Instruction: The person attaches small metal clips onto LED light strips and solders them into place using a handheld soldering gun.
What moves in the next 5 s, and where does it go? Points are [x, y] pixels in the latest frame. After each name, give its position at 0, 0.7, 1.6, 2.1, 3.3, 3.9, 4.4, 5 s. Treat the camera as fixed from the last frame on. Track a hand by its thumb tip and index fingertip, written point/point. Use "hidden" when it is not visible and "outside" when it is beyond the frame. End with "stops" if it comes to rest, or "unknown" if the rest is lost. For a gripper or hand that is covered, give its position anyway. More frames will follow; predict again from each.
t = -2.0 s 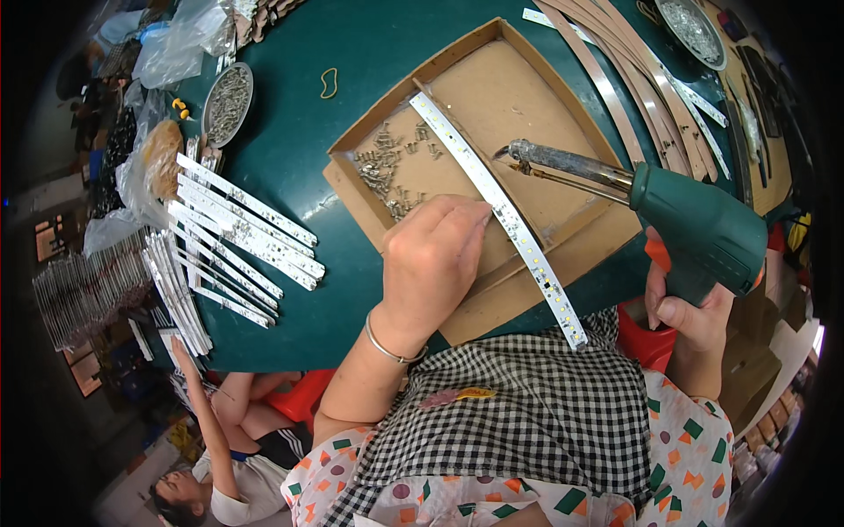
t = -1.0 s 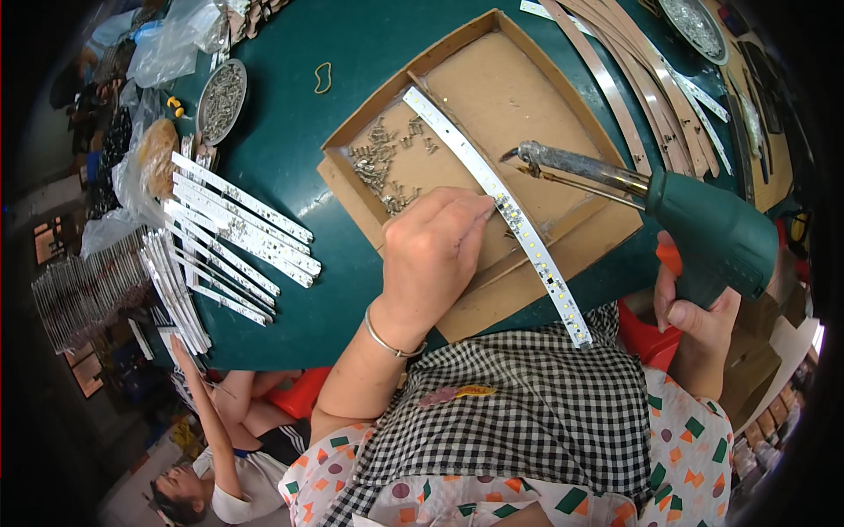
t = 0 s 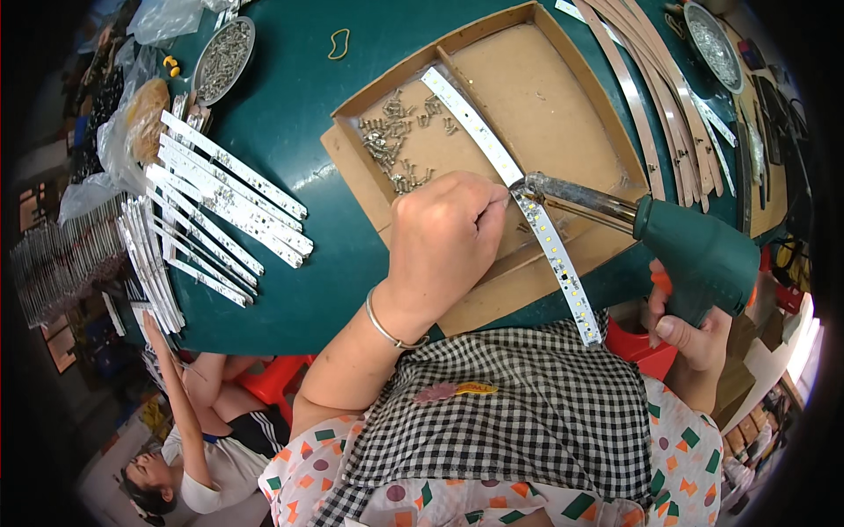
green soldering gun: [686, 245] [729, 231] [692, 125] [681, 115] [623, 184] [659, 173] [629, 177] [692, 194]
white LED strip: [525, 198] [525, 198] [515, 190] [277, 203] [211, 234] stops
left hand: [491, 196]/[496, 194] [494, 197]/[501, 189] [550, 320]/[576, 294] [389, 322]/[401, 288] [480, 234]/[486, 223] [565, 261]/[554, 229] [548, 276]/[547, 265] [487, 195]/[484, 190]
right hand: [656, 327]/[660, 270] [692, 320]/[693, 232] [664, 164]/[697, 126] [673, 150]/[698, 119] [580, 253]/[594, 228] [580, 259]/[610, 181] [565, 250]/[575, 233] [627, 269]/[644, 217]

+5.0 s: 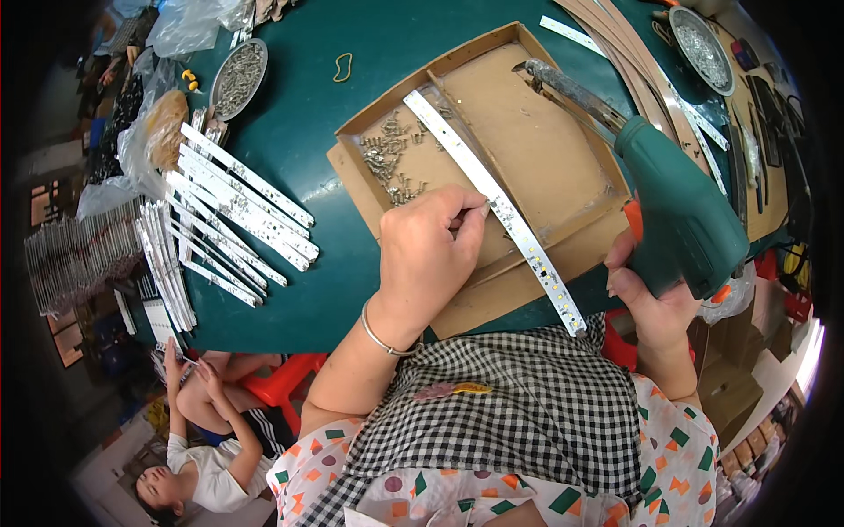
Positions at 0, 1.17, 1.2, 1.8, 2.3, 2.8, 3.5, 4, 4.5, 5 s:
green soldering gun: [673, 198] [660, 239] [660, 240] [663, 235] [703, 216] [716, 204] [714, 165] [706, 164] [709, 172] [710, 171]
white LED strip: [502, 207] [502, 207] [502, 207] [502, 207] [502, 207] [502, 207] [288, 205] [252, 192] [252, 192] [230, 193]
left hand: [476, 206]/[473, 202] [477, 210]/[478, 207] [476, 210]/[478, 208] [477, 210]/[481, 208] [478, 212]/[478, 215] [472, 265]/[485, 240] [378, 312]/[380, 291] [260, 271]/[271, 254] [240, 210]/[231, 201] [230, 209]/[226, 207]
right hand: [608, 274]/[625, 223] [637, 326]/[643, 267] [636, 328]/[641, 269] [639, 324]/[646, 261] [665, 308]/[667, 224] [679, 301]/[673, 214] [685, 268]/[679, 181] [672, 268]/[669, 181] stops

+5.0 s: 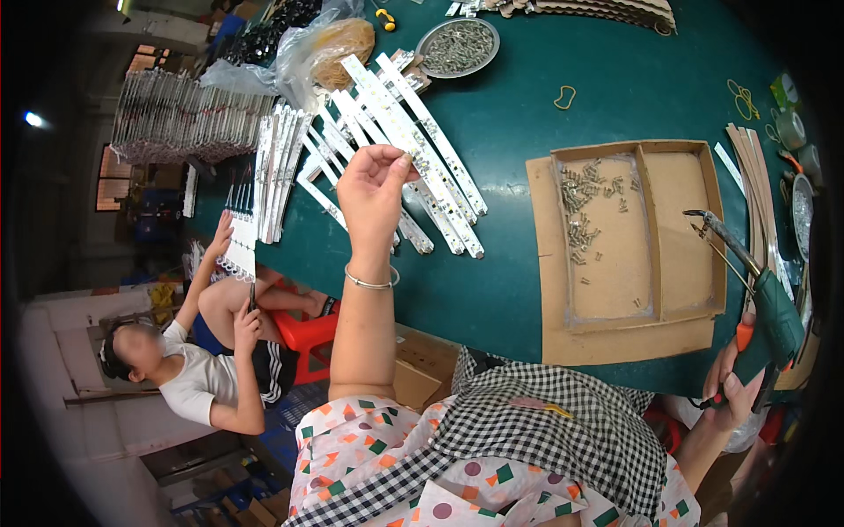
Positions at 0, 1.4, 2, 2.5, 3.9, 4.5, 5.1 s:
green soldering gun: [777, 312] [751, 324] [727, 303] [729, 303] [694, 214] [698, 205] [705, 218]
white LED strip: [413, 142] [622, 229] [623, 228] stops
left hand: [405, 156]/[402, 152] [599, 219]/[604, 204] [602, 221]/[608, 211] [601, 220]/[608, 211] [612, 220]/[619, 211] [611, 220]/[614, 214] [608, 216]/[610, 213]
right hand: [730, 376]/[746, 312] [712, 379]/[729, 321] [685, 369]/[709, 307] [686, 366]/[707, 311] [643, 271]/[699, 218] [638, 277]/[698, 218] [641, 275]/[695, 224]

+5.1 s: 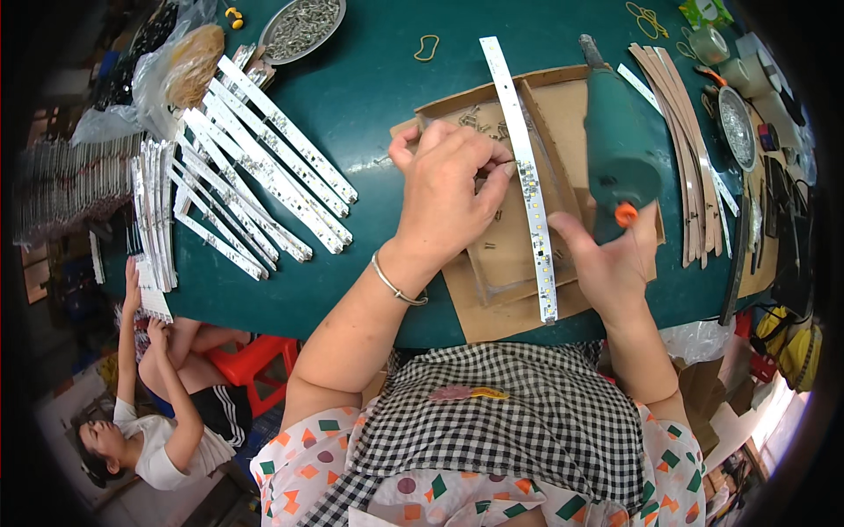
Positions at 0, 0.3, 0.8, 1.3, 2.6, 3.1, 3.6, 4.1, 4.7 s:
green soldering gun: [620, 148] [693, 211] [682, 227] [696, 225] [675, 237] [720, 225] [739, 225] [778, 224] [791, 229]
white LED strip: [529, 175] [529, 175] [529, 175] [529, 175] [529, 175] [529, 175] [529, 175] [534, 176] [519, 161]
left hand: [500, 168]/[502, 164] [502, 169]/[503, 164] [502, 169]/[503, 164] [504, 170]/[503, 167] [504, 168]/[508, 163] [506, 168]/[508, 165] [503, 167]/[512, 158] [520, 223]/[511, 215] [524, 218]/[505, 223]
right hand: [555, 224]/[610, 157] [664, 298]/[662, 218] [652, 310]/[650, 246] [666, 312]/[660, 237] [642, 313]/[652, 250] [683, 305]/[680, 230] [701, 301]/[696, 225] [742, 286]/[739, 220] [761, 237]/[760, 227]

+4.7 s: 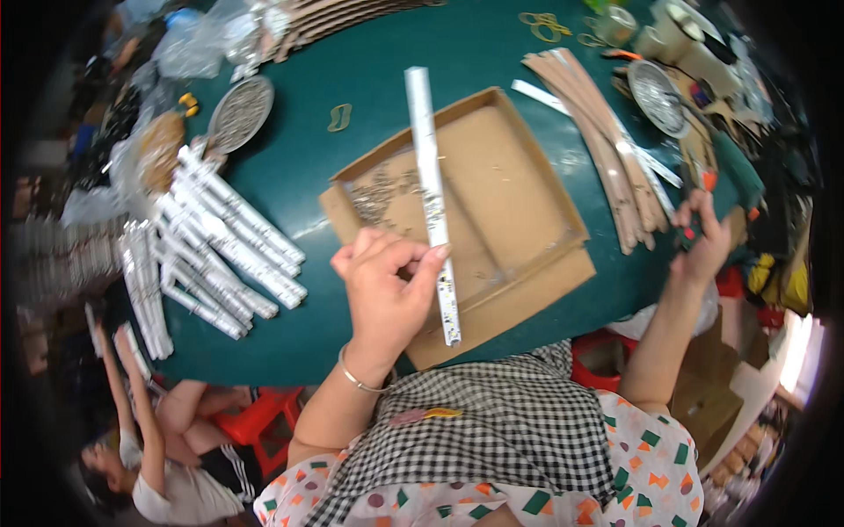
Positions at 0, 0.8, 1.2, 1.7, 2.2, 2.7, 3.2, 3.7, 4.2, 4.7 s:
green soldering gun: [736, 171] [713, 170] [713, 171] [710, 162] [700, 140] [699, 145] [698, 148] [733, 164] [650, 132] [698, 166]
white LED strip: [433, 204] [263, 227] [278, 216] [186, 268] [199, 285] [201, 284] [204, 278] stops
left hand: [441, 254]/[425, 263] [318, 330]/[321, 346] [328, 306]/[341, 348] [223, 300]/[249, 308] [213, 293]/[228, 304] [216, 291]/[226, 311] [200, 308]/[184, 301] [205, 294]/[188, 281] [400, 255]/[400, 247] [421, 205]/[417, 203]
right hand: [705, 194]/[702, 184] [686, 199]/[691, 183] [684, 202]/[687, 185] [688, 207]/[685, 196] [681, 195]/[677, 181] [681, 196]/[675, 189] [687, 207]/[680, 198] [673, 193]/[702, 169] [644, 174]/[662, 137] [657, 204]/[672, 183]

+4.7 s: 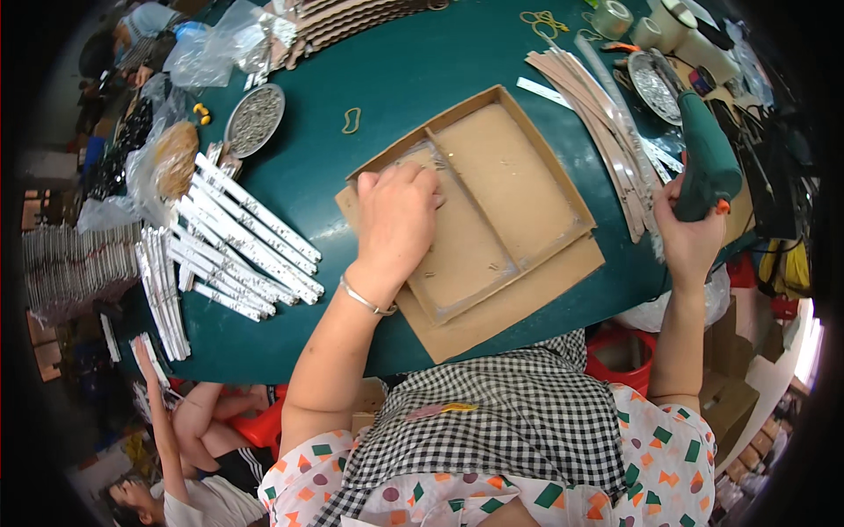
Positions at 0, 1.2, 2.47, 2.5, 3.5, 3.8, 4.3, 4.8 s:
green soldering gun: [705, 152] [569, 222] [553, 203] [563, 199] [629, 233] [622, 249] [615, 245] [639, 230]
white LED strip: [630, 138] [477, 247] stops
left hand: [438, 196]/[434, 195] [445, 263]/[439, 250] [484, 277]/[480, 270] [472, 269]/[467, 263] [459, 253]/[451, 252] stops
right hand: [667, 191]/[680, 170] [529, 294]/[538, 248] [530, 272]/[537, 246] [535, 270]/[541, 245] [613, 302]/[615, 240] [612, 318]/[609, 266] [607, 315]/[602, 271] [624, 305]/[611, 253]

